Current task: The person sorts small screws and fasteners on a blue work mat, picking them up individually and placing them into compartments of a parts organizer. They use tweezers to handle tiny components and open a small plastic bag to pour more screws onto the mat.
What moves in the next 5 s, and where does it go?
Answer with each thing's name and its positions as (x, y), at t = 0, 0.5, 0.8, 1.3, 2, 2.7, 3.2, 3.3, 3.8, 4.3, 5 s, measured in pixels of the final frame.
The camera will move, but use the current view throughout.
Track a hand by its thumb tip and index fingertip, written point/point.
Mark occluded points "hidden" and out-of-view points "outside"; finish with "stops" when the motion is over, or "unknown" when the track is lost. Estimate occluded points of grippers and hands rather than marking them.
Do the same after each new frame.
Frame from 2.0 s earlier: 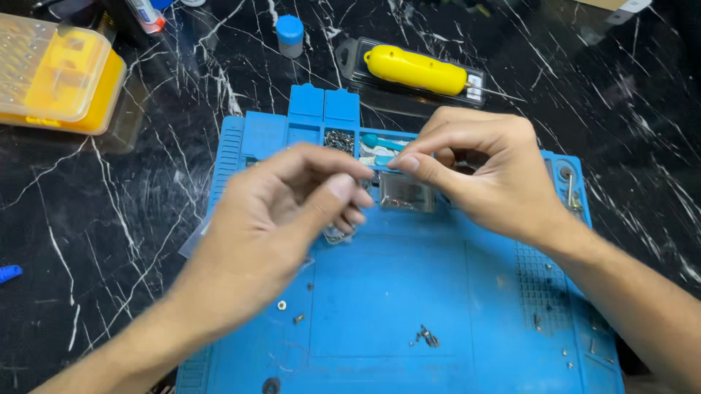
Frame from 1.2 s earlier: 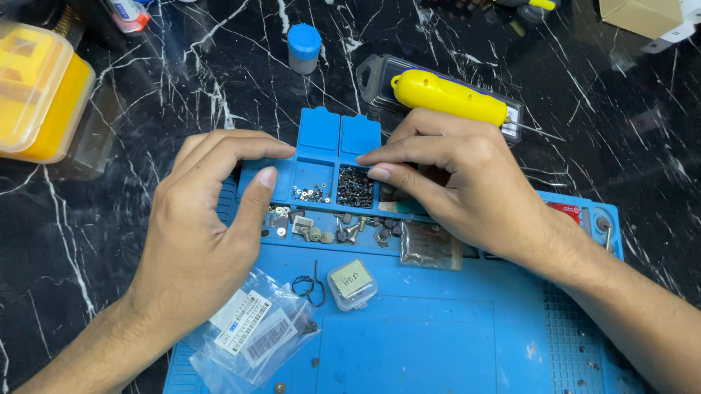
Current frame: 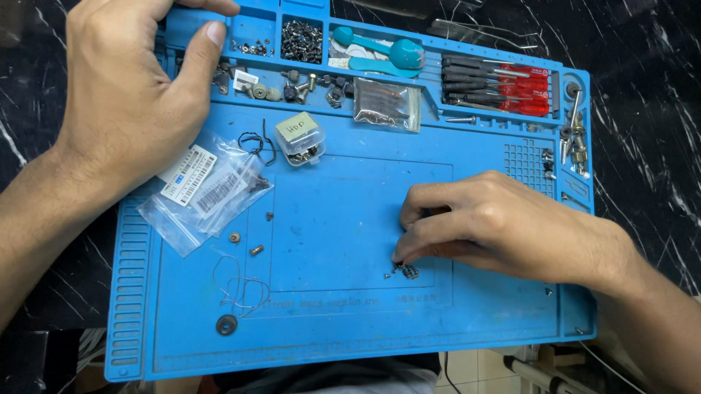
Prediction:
tiny dark screw: hidden (397, 265) (404, 211) (338, 206) (302, 232) hidden hidden hidden hidden hidden hidden
left hand: (212, 23)/(225, 10) (217, 22)/(225, 13) (219, 26)/(228, 13) (220, 27)/(230, 17) (216, 28)/(225, 18) (215, 30)/(226, 17) (248, 53)/(250, 33) (253, 56)/(251, 33) (253, 57)/(241, 32) (254, 62)/(244, 33) (257, 65)/(246, 37)
right hand: (413, 262)/(395, 256) (405, 255)/(399, 253) (413, 200)/(407, 204) (425, 164)/(422, 164) (314, 234)/(308, 226) (324, 178)/(316, 180) (300, 16)/outside (322, 26)/(332, 23) (410, 274)/(407, 269) (406, 269)/(409, 267) (421, 260)/(416, 254)

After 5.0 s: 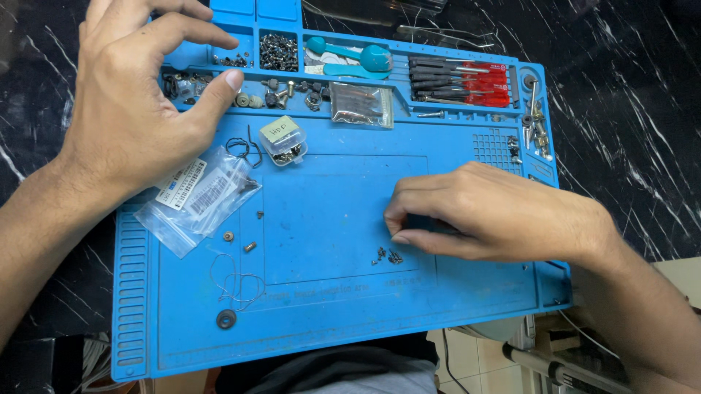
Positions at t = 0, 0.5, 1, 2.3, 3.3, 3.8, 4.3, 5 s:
small clear plastic screw box with labeled lid: (283, 141) (283, 141) (283, 141) (283, 141) (283, 141) (283, 141) (271, 129) (272, 129)
tiny silver screw: hidden (391, 217) (418, 222) (457, 258) (478, 260) (331, 175) (283, 133) hidden
left hand: (236, 75)/(224, 50) (236, 76)/(226, 50) (234, 78)/(224, 50) (231, 79)/(220, 53) (225, 72)/(217, 48) (236, 73)/(220, 57) (277, 139)/(270, 102) (256, 122)/(268, 87)
right hand: (402, 243)/(398, 240) (401, 226)/(400, 219) (430, 235)/(419, 218) (454, 269)/(477, 218) (466, 266)/(508, 207) (334, 186)/(351, 161) (292, 136)/(306, 119) (325, 119)/(327, 97)

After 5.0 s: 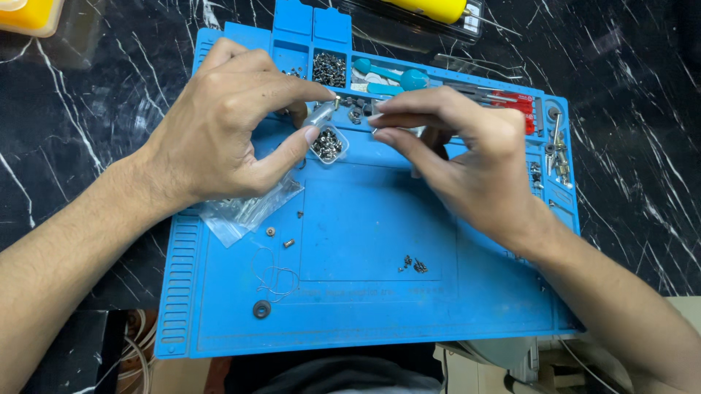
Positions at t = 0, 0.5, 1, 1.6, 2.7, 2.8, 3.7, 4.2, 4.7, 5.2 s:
tiny dark screw: hidden hidden hidden (423, 266) (358, 87) (352, 69) hidden hidden hidden hidden
tiny dark screw: hidden hidden hidden hidden hidden hidden (413, 261) (410, 243) (421, 246) (450, 247)
left hand: (315, 130)/(328, 100) (308, 127)/(321, 91) (307, 131)/(317, 91) (307, 94)/(307, 77) (305, 84)/(304, 86) (306, 84)/(305, 85) (303, 88)/(296, 93) (304, 87)/(296, 94) (307, 89)/(300, 96) (310, 93)/(302, 96)
right hand: (379, 133)/(384, 114) (437, 265)/(425, 248) (436, 258)/(424, 258) (430, 258)/(426, 252) (391, 77)/(393, 79) (358, 64)/(361, 61) (420, 264)/(409, 259) (425, 250)/(410, 238) (428, 250)/(436, 242) (445, 270)/(440, 253)

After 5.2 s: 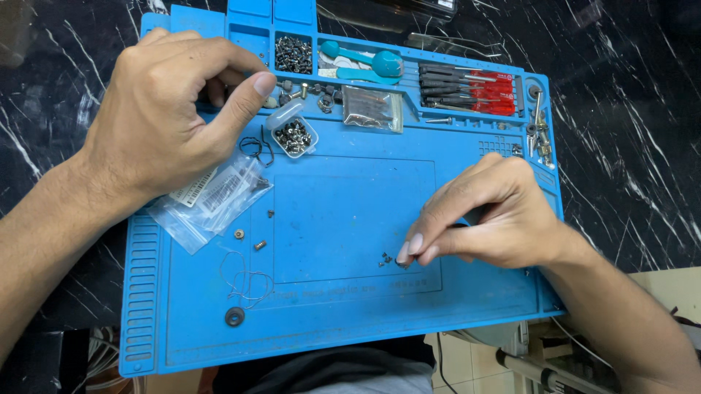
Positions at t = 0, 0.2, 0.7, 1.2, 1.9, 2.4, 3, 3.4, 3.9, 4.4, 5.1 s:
tiny dark screw: (424, 239) (437, 239) (445, 235) (301, 37) hidden hidden hidden hidden hidden hidden hidden
tiny round-headed screw: hidden hidden hidden hidden hidden hidden hidden (432, 246) (480, 247) hidden hidden
left hand: (268, 81)/(261, 84) (269, 82)/(261, 86) (270, 82)/(262, 85) (267, 80)/(262, 83) (268, 81)/(257, 89) (268, 82)/(257, 87) (267, 82)/(258, 90) (269, 81)/(257, 88) (269, 82)/(258, 88) (293, 133)/(269, 90) (281, 118)/(265, 91)
right hand: (419, 263)/(414, 246) (440, 235)/(426, 218) (445, 233)/(434, 207) (311, 40)/(317, 31) (402, 249)/(388, 250) (395, 254)/(384, 258) (401, 241)/(387, 236) (433, 252)/(417, 217) (467, 245)/(456, 216) (328, 148)/(340, 130) (421, 253)/(407, 248)

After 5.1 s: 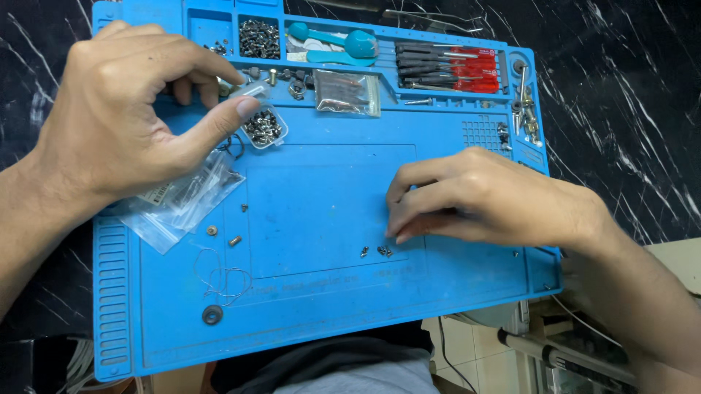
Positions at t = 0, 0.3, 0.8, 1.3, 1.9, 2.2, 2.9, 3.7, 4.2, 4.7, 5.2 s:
tiny dark screw: hidden hidden hidden hidden (382, 181) (423, 261) (424, 266) (465, 168) hidden hidden hidden
left hand: (253, 110)/(233, 82) (249, 109)/(233, 79) (254, 104)/(236, 88) (254, 104)/(234, 85) (258, 103)/(236, 91) (254, 103)/(231, 89) (255, 101)/(235, 91) (257, 105)/(237, 92) (260, 113)/(238, 96) (264, 124)/(236, 108) (258, 115)/(232, 100)
right hand: (405, 244)/(390, 239) (390, 250)/(386, 245) (387, 251)/(390, 245) (402, 238)/(401, 229) (389, 191)/(386, 178) (430, 247)/(422, 239) (428, 269)/(424, 265) (474, 164)/(461, 176) (332, 94)/(336, 100) (226, 17)/(241, 19) (386, 254)/(370, 245)

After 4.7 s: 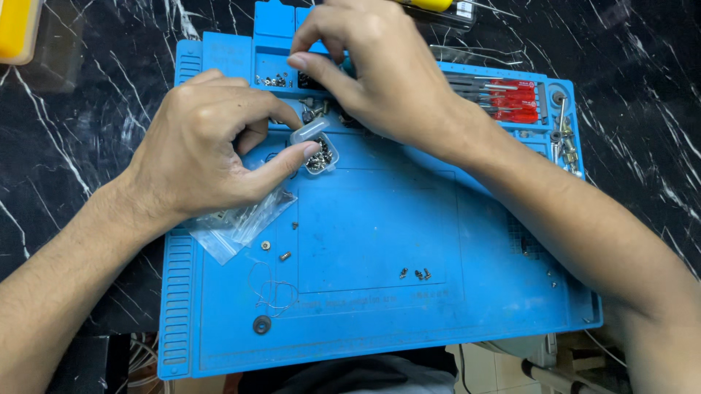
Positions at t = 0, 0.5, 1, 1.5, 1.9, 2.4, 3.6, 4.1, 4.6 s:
left hand: (315, 149)/(292, 134) (310, 140)/(288, 126) (309, 144)/(288, 119) (312, 144)/(289, 123) stops
right hand: (291, 55)/(304, 57) (425, 276)/(409, 267) (411, 281)/(403, 269) (402, 278)/(402, 271) (399, 275)/(402, 269) (453, 191)/(451, 183) (342, 98)/(337, 89) (393, 280)/(395, 265) (389, 272)/(391, 260)

